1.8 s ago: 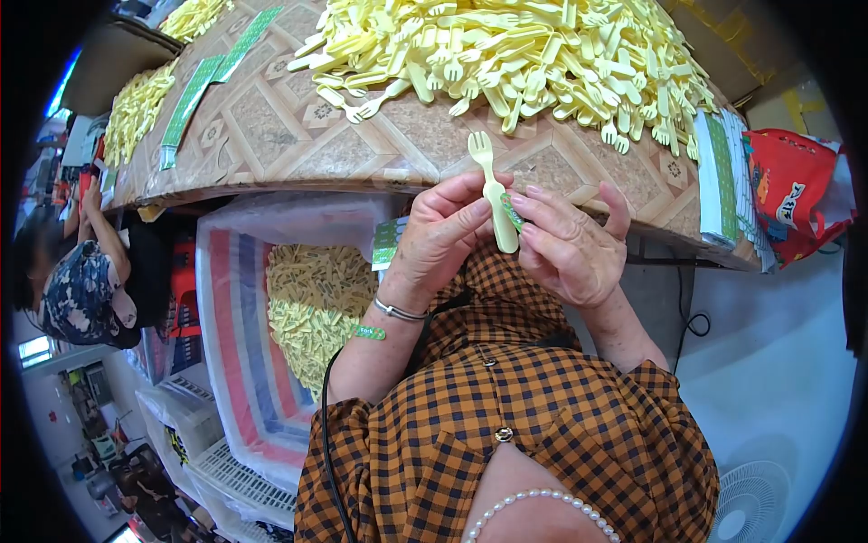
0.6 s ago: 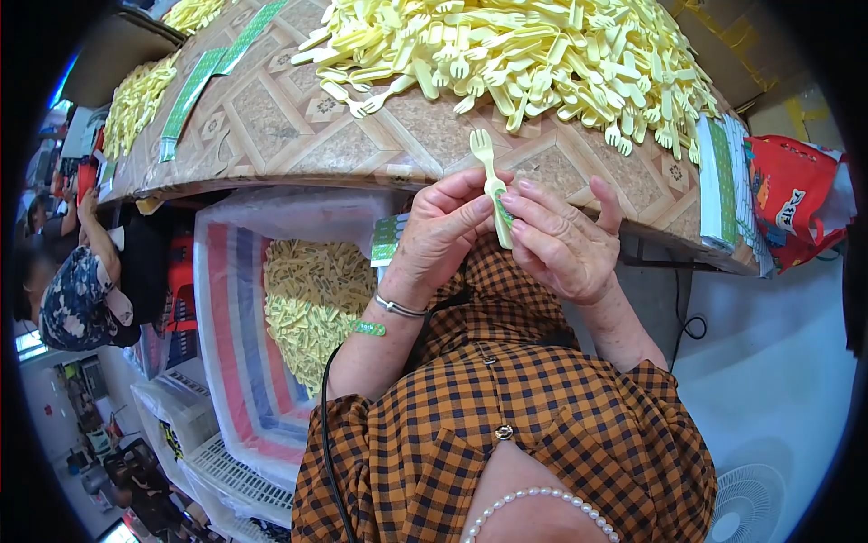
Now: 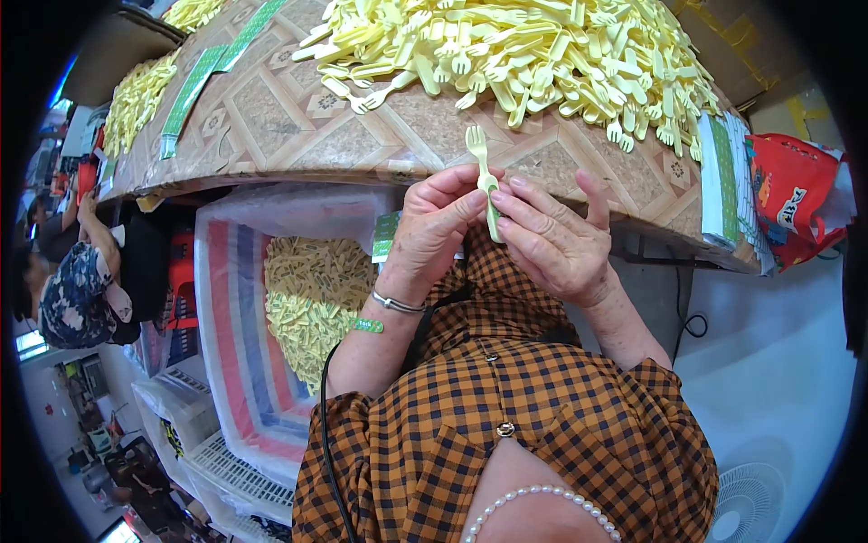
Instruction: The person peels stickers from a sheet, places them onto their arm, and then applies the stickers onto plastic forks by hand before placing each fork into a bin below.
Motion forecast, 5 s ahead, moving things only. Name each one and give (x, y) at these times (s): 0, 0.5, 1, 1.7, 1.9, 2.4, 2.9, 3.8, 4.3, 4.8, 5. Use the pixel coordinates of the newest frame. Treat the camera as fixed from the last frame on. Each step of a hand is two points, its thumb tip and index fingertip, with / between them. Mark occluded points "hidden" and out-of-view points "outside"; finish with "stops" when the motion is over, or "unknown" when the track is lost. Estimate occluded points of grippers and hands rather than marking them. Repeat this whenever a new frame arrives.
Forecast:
yellow plastic fork: (487, 183) (475, 177) (293, 214) hidden hidden hidden hidden hidden hidden hidden hidden
yellow plastic fork: hidden hidden hidden (574, 94) (584, 129) (519, 221) (510, 178) (493, 184) (504, 188) stops
green oval sticker: (494, 202) (480, 200) (299, 236) hidden hidden hidden hidden hidden hidden hidden hidden
green oval sticker: (366, 326) (359, 327) (327, 316) (327, 306) (341, 313) (363, 333) (377, 313) (516, 190) (522, 200) (512, 204) (512, 204)
left hand: (477, 190)/(492, 165) (457, 182)/(479, 157) (305, 185)/(331, 186) (358, 157)/(407, 142) (424, 165)/(449, 148) (504, 211)/(517, 201) (505, 177)/(518, 175) (481, 187)/(504, 168) (492, 191)/(511, 170) stops
right hand: (508, 234)/(510, 225) (497, 268)/(489, 225) (533, 177)/(538, 132) (567, 95)/(560, 80) (565, 126)/(569, 115) (540, 176)/(526, 192) (439, 310)/(425, 304) (518, 214)/(525, 210) (530, 221)/(537, 215) (523, 226)/(531, 221) (523, 224)/(532, 220)

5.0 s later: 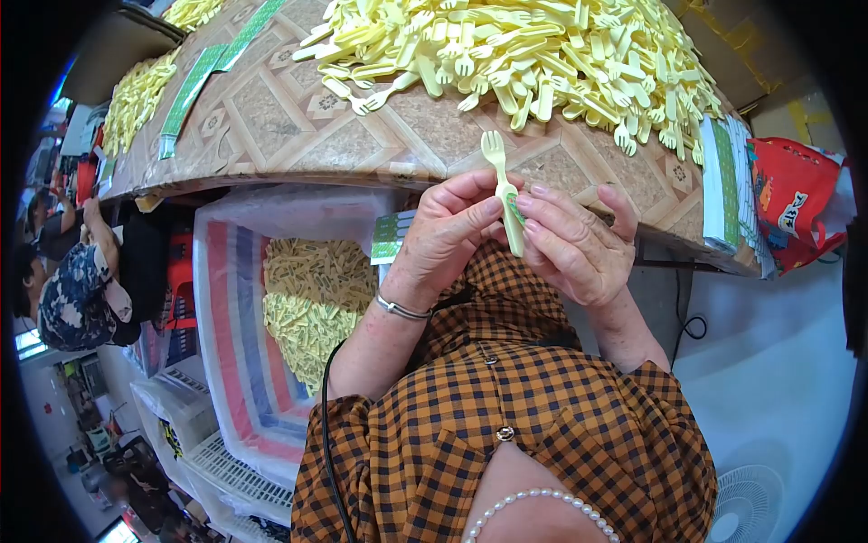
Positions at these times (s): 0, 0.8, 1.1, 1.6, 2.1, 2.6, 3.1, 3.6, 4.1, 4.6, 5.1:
yellow plastic fork: (506, 193) (497, 190) (493, 189) (486, 187) (481, 187) (215, 333) hidden hidden hidden hidden hidden
green and white sticker sheet: (389, 238) (389, 238) (389, 238) (389, 238) (389, 238) (389, 238) (415, 255) (517, 261) (549, 259) (532, 248) (525, 275)
green oval sticker: (515, 209) (507, 206) (501, 205) (493, 205) hidden hidden hidden hidden hidden hidden hidden
left hand: (495, 199)/(512, 176) (489, 196)/(506, 175) (484, 195)/(500, 172) (478, 193)/(492, 170) (461, 183)/(480, 162) (279, 233)/(303, 247) (399, 253)/(403, 221) (485, 277)/(499, 251) (517, 260)/(522, 256) (524, 258)/(534, 248) (522, 262)/(531, 257)
right hand: (526, 229)/(536, 226) (517, 227)/(523, 228) (512, 226)/(521, 225) (510, 228)/(505, 223) (491, 275)/(486, 215) (537, 237)/(526, 198) (492, 281)/(485, 250) (546, 249)/(546, 227) (532, 263)/(541, 254) (542, 263)/(549, 253) (542, 263)/(545, 258)

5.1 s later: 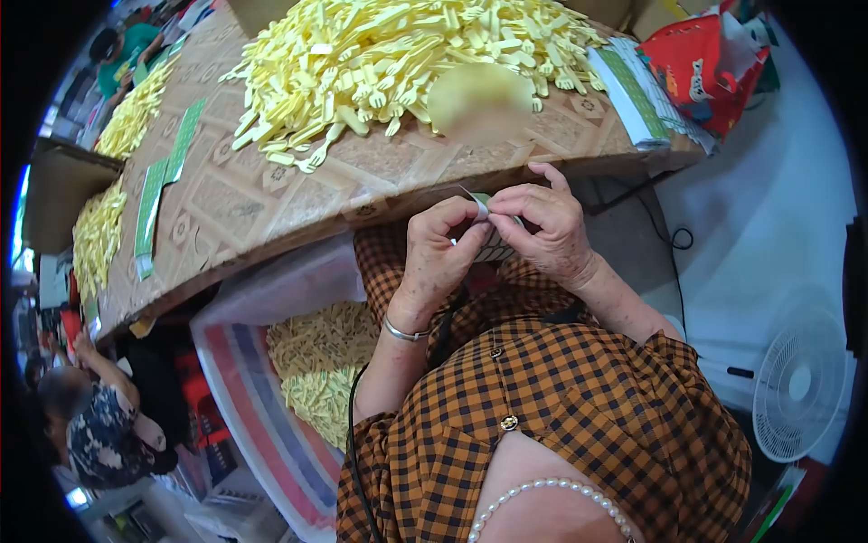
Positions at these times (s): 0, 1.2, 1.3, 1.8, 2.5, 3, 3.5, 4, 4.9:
green and white sticker sheet: (488, 224) (505, 197) (505, 198) (501, 194) (513, 201) (509, 184) (506, 192) (499, 199) (510, 187)
green oval sticker: (483, 201) (405, 258) (411, 257) (437, 267) (443, 264) (439, 256) (436, 255) (445, 263) (446, 240)
green oval sticker: hidden hidden hidden hidden (523, 179) (463, 221) (460, 228) (468, 235) (473, 215)
green oval sticker: hidden hidden hidden hidden hidden hidden hidden (506, 186) (440, 266)
left hand: (486, 224)/(490, 217) (478, 198)/(485, 188) (484, 198)/(491, 187) (504, 208)/(500, 188) (507, 210)/(508, 191) (496, 200)/(499, 189) (511, 207)/(510, 193) (508, 211)/(507, 195) (517, 201)/(517, 196)
right hand: (501, 217)/(501, 211) (523, 183)/(523, 145) (526, 171)/(528, 135) (515, 199)/(513, 186) (537, 178)/(534, 176) (491, 244)/(481, 225) (534, 178)/(535, 152) (519, 202)/(521, 195) (482, 274)/(465, 260)

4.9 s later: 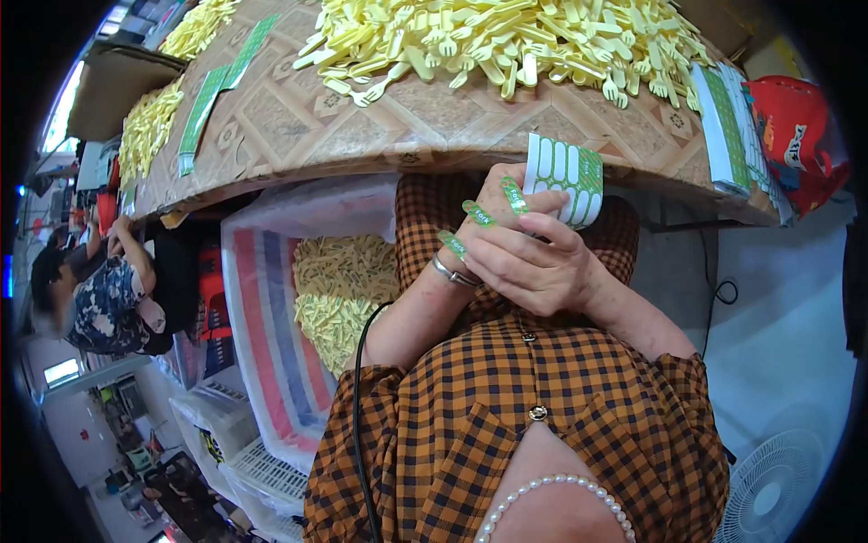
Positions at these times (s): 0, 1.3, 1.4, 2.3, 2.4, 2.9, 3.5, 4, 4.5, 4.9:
green and white sticker sheet: (563, 181) (539, 190) (542, 192) (543, 178) (536, 162) (534, 191) (533, 192) (541, 180) (552, 144) (560, 126)
green oval sticker: (479, 214) (465, 228) (464, 229) (461, 199) (454, 200) (451, 211) (448, 216) (468, 201) (480, 148) (464, 142)
green oval sticker: (515, 197) (501, 210) (500, 210) (492, 178) (485, 180) (483, 196) (482, 200) (501, 183) (511, 130) (490, 120)
green oval sticker: (453, 244) (441, 256) (439, 256) (440, 228) (436, 230) (431, 238) (427, 242) (444, 231) (458, 178) (444, 176)
green oval sticker: hidden (565, 188) (576, 192) (415, 297) (413, 298) (408, 303) (405, 307) (412, 301) (417, 251) (415, 254)
green oval sticker: hidden hidden hidden hidden hidden (572, 185) (576, 181) (574, 207) (386, 302) (393, 295)
left hand: (566, 197)/(569, 192) (552, 209)/(556, 196) (554, 211)/(559, 197) (552, 183)/(556, 168) (547, 181)/(551, 167) (547, 202)/(552, 178) (548, 203)/(554, 179) (553, 194)/(555, 184) (567, 143)/(574, 130) (560, 117)/(574, 107)
right hand: (496, 266)/(482, 247) (580, 197)/(581, 194) (586, 196)/(587, 193) (469, 292)/(448, 282) (512, 244)/(499, 233) (581, 194)/(584, 185) (583, 193)/(588, 187) (583, 207)/(587, 202) (436, 312)/(413, 308) (555, 224)/(577, 178)

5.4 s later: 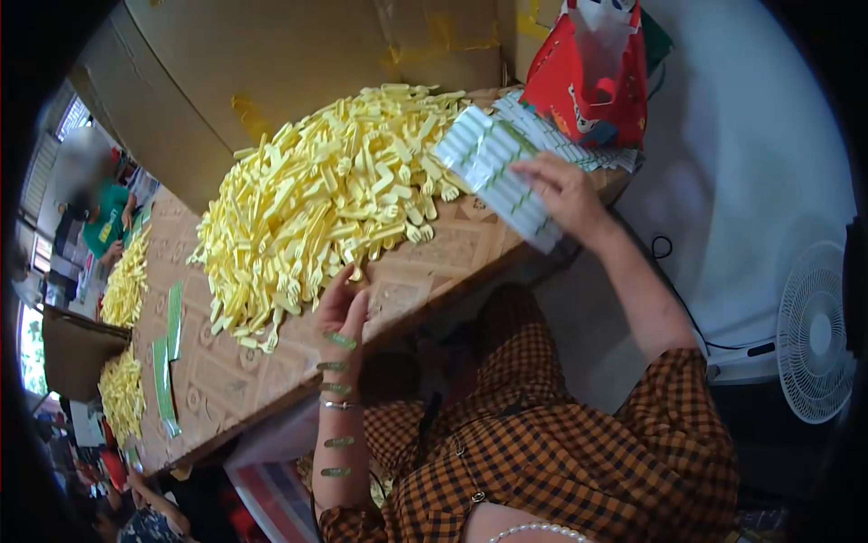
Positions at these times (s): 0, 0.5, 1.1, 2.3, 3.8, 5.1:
yellow plastic fork: hidden (315, 298) (315, 298) (315, 302) (350, 349) (375, 360)
green and white sticker sheet: (499, 176) (522, 99) (504, 100) (461, 212) stops
green oval sticker: (332, 367) (316, 370) (315, 370) (319, 370) (351, 409) (344, 424)
green oval sticker: (340, 339) (315, 349) (317, 348) (321, 348) (348, 383) (387, 339)
green oval sticker: (335, 388) (318, 386) (316, 384) (322, 382) (360, 432) (348, 445)
green oval sticker: (339, 441) (324, 433) (319, 432) (331, 429) (376, 484) (362, 491)
green oval sticker: (335, 472) (323, 463) (316, 461) (333, 459) (377, 513) (361, 515)
left hand: (363, 294)/(350, 266) (312, 312)/(305, 302) (320, 312)/(314, 301) (323, 313)/(312, 303) (351, 354)/(353, 337) (370, 369)/(379, 345)
right hand: (526, 181)/(514, 170) (551, 133)/(545, 129) (526, 148)/(537, 132) (533, 133)/(540, 122) (375, 378)/(365, 369) (401, 335)/(393, 333)

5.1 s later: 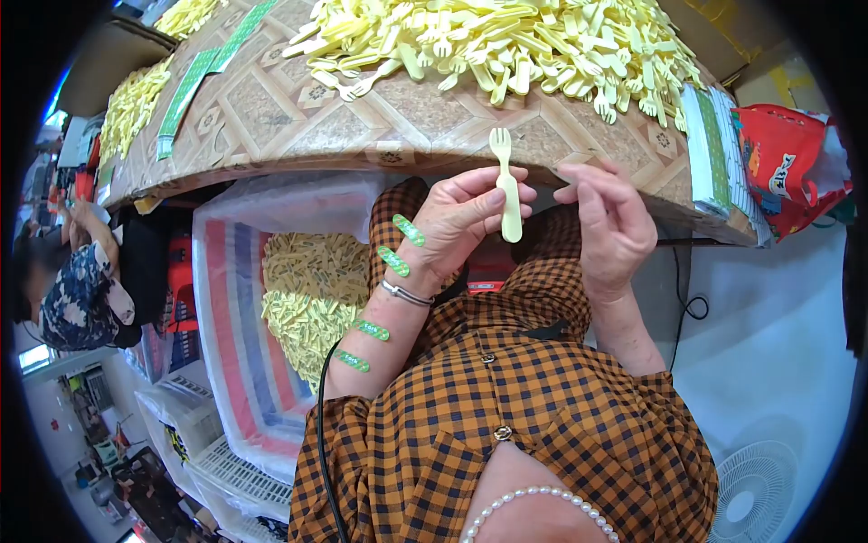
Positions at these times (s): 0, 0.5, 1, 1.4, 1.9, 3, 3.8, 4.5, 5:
yellow plastic fork: (507, 185) (514, 196) (515, 198) (512, 199) (508, 198) (489, 206) hidden hidden hidden
yellow plastic fork: hidden hidden hidden hidden hidden hidden (535, 83) (513, 152) (530, 162)
green oval sticker: (408, 231) (411, 242) (411, 244) (409, 246) (407, 246) (388, 249) (406, 231) (422, 216) (443, 228)
green oval sticker: (563, 175) (538, 213) (530, 217) (524, 216) (516, 216) (489, 226) hidden hidden hidden
green oval sticker: (393, 261) (401, 271) (400, 273) (397, 275) (396, 275) (376, 279) (393, 263) (407, 251) (425, 260)
green oval sticker: (372, 330) (377, 338) (376, 340) (374, 342) (374, 340) (359, 347) (281, 371) (380, 324) (389, 333)
green oval sticker: (353, 361) (357, 366) (356, 368) (355, 371) (353, 369) (343, 377) (290, 400) (360, 360) (366, 365)
left hand: (502, 190)/(520, 172) (503, 210)/(526, 180) (507, 211)/(524, 182) (505, 212)/(522, 184) (503, 209)/(518, 182) (470, 209)/(494, 186) (197, 251)/(212, 229) (513, 160)/(523, 140) (518, 188)/(532, 184)
right hand: (582, 185)/(578, 176) (542, 240)/(556, 231) (534, 249)/(546, 234) unknown

